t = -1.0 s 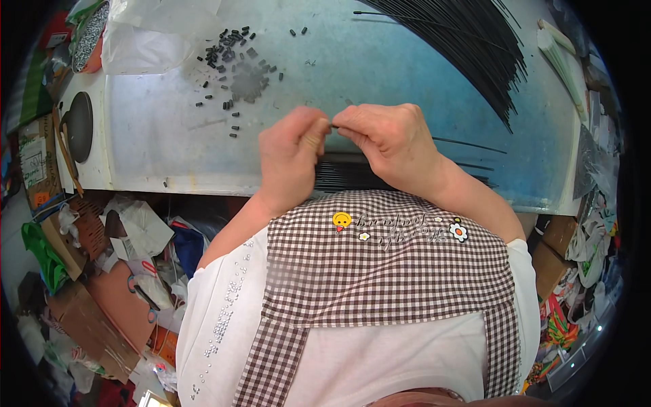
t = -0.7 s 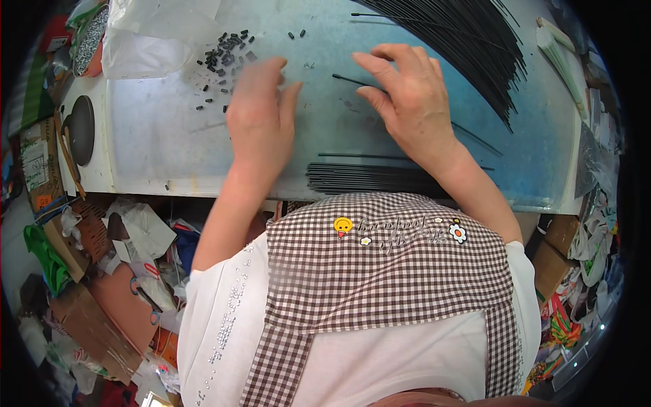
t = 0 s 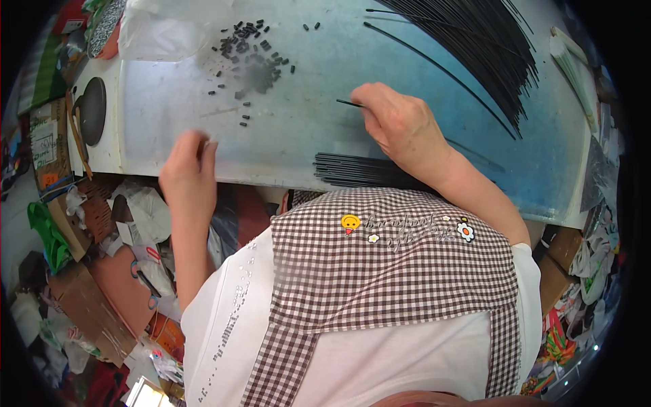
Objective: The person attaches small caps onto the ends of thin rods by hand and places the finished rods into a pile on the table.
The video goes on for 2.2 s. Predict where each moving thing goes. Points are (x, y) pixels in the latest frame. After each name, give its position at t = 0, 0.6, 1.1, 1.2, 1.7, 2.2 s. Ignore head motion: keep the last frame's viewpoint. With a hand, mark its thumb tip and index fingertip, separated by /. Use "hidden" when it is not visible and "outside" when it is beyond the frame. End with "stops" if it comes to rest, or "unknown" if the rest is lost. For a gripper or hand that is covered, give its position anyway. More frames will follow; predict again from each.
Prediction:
thin black rod: (446, 139) (431, 135) (427, 139) (428, 136) (423, 139) (417, 95)
small black cap: hidden (297, 124) (322, 123) (322, 122) (324, 133) (328, 77)
left hand: (222, 164)/(212, 163) (292, 127)/(292, 120) (312, 123)/(320, 122) (312, 122)/(321, 122) (316, 125)/(322, 126) (252, 124)/(244, 112)
right hand: (367, 114)/(366, 108) (347, 126)/(342, 119) (344, 129)/(341, 125) (346, 129)/(341, 124) (347, 139)/(338, 132) (357, 140)/(355, 122)

